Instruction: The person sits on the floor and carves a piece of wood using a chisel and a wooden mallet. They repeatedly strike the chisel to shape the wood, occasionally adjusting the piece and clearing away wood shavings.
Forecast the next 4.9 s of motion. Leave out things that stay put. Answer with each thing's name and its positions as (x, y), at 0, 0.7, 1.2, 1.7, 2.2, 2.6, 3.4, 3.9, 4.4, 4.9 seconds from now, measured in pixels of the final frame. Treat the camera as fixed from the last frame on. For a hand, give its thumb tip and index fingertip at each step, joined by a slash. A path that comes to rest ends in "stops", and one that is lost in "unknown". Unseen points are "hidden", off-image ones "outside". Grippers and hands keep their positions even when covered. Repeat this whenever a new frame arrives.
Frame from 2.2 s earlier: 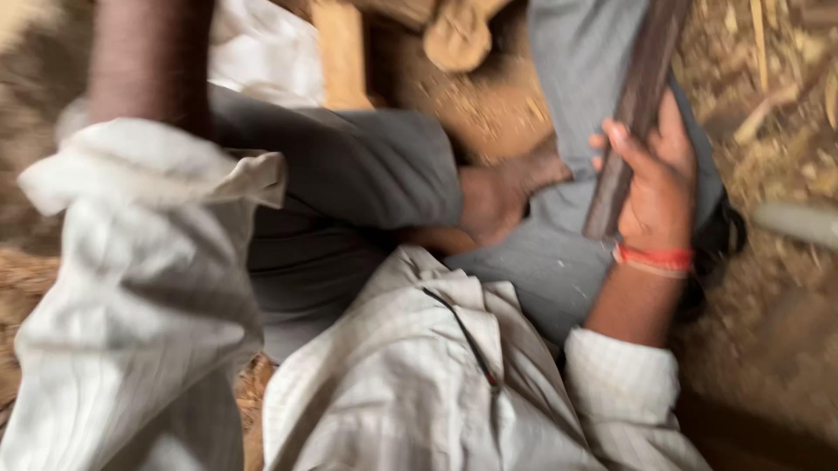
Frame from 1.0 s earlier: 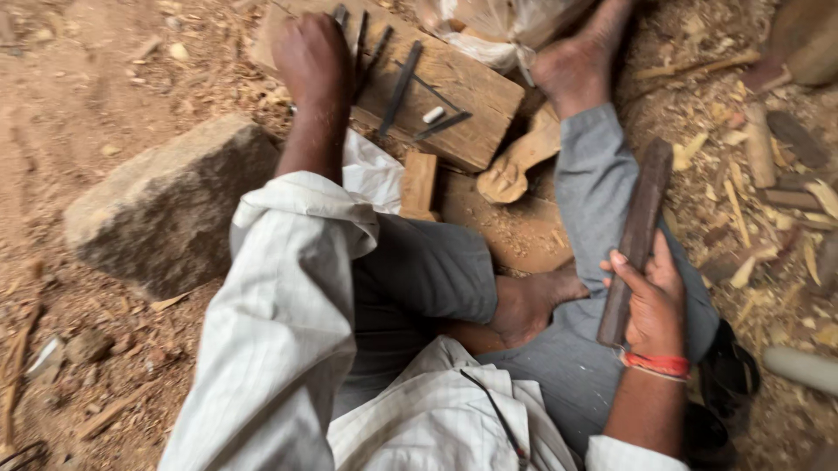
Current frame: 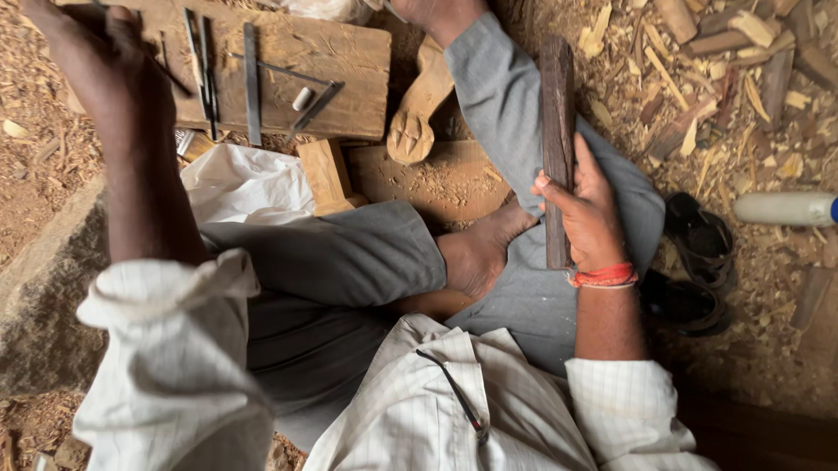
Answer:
dark wooden mallet stick: (558, 150) (552, 122) (465, 272) (485, 266) (484, 238) (470, 273) (472, 246) (474, 257) (465, 233) (447, 281)
narrow dark chisel: (160, 68) (422, 164) (419, 175) (413, 174) (418, 166) (419, 174) (421, 177) (416, 174) (377, 137) (412, 177)
left hand: (124, 22)/outside (403, 224)/(414, 210) (410, 221)/(424, 210) (406, 212)/(421, 202) (403, 203)/(423, 193) (413, 205)/(435, 190) (416, 211)/(430, 199) (404, 207)/(429, 195) (382, 151)/(397, 124) (409, 206)/(422, 196)
right hand: (540, 181)/(571, 133) (546, 208)/(592, 153) (495, 243)/(500, 238) (510, 221)/(508, 218) (523, 223)/(507, 207) (510, 245)/(495, 229) (492, 216)/(498, 210) (495, 217)/(507, 217) (494, 226)/(503, 211) (471, 247)/(487, 240)

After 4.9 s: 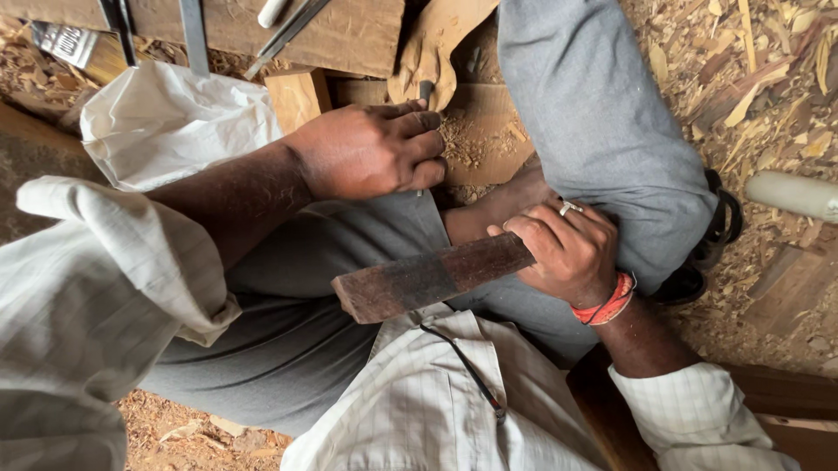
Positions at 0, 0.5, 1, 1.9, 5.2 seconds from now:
dark wooden mallet stick: (465, 266) (448, 245) (444, 258) (571, 128) hidden
narrow dark chisel: (423, 131) (431, 128) (433, 128) (375, 133) hidden
left hand: (420, 170)/(436, 158) (424, 164)/(441, 154) (417, 163)/(427, 153) (363, 90)/(358, 69) (415, 79)/(403, 76)
right hand: (493, 226)/(516, 222) (486, 210)/(506, 206) (482, 211)/(497, 205) (545, 171)/(570, 177) unknown

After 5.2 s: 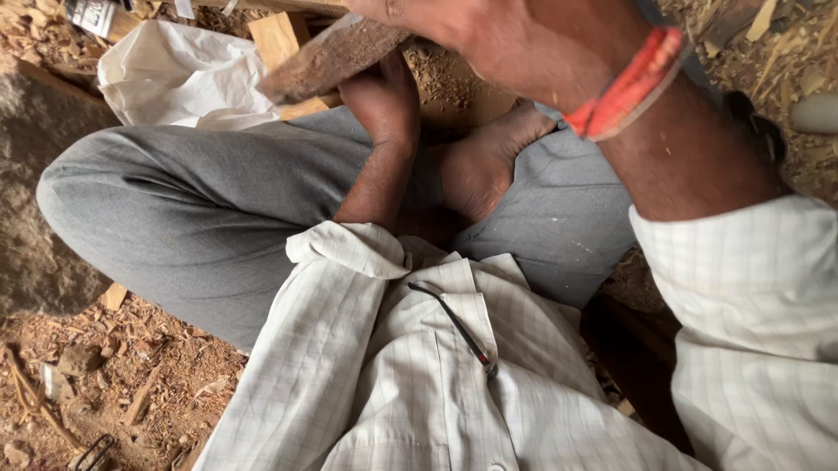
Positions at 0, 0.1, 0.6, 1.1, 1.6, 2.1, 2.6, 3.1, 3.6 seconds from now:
dark wooden mallet stick: hidden hidden (597, 67) (614, 18) (611, 11) (575, 3) outside outside outside
carved light wood piece: outside outside outside outside outside outside (367, 43) (393, 45) (390, 39)
left hand: (388, 33)/(381, 33) (390, 33)/(375, 29) (477, 74)/(472, 56) outside outside outside outside outside outside

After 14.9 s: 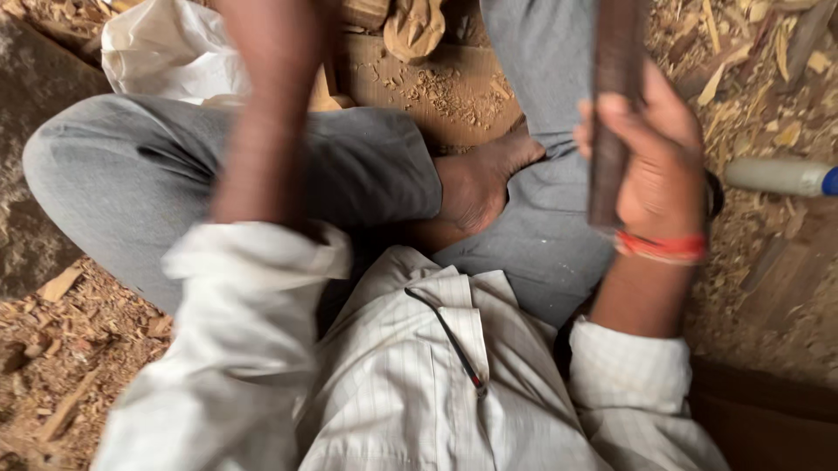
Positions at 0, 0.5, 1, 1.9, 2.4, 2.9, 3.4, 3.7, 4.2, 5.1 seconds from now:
dark wooden mallet stick: (615, 98) (675, 99) (677, 102) (663, 116) (671, 116) (661, 118) (671, 109) (659, 107) (668, 98) (493, 173)
narrow dark chisel: hidden hidden hidden hidden hidden hidden hidden hidden outside (431, 74)
right hand: (613, 103)/(622, 51) (657, 127)/(650, 96) (662, 128)/(654, 97) (648, 147)/(638, 108) (660, 145)/(646, 110) (652, 152)/(638, 106) (659, 150)/(643, 102) (635, 147)/(628, 110) (644, 140)/(631, 123) (532, 135)/(528, 112)

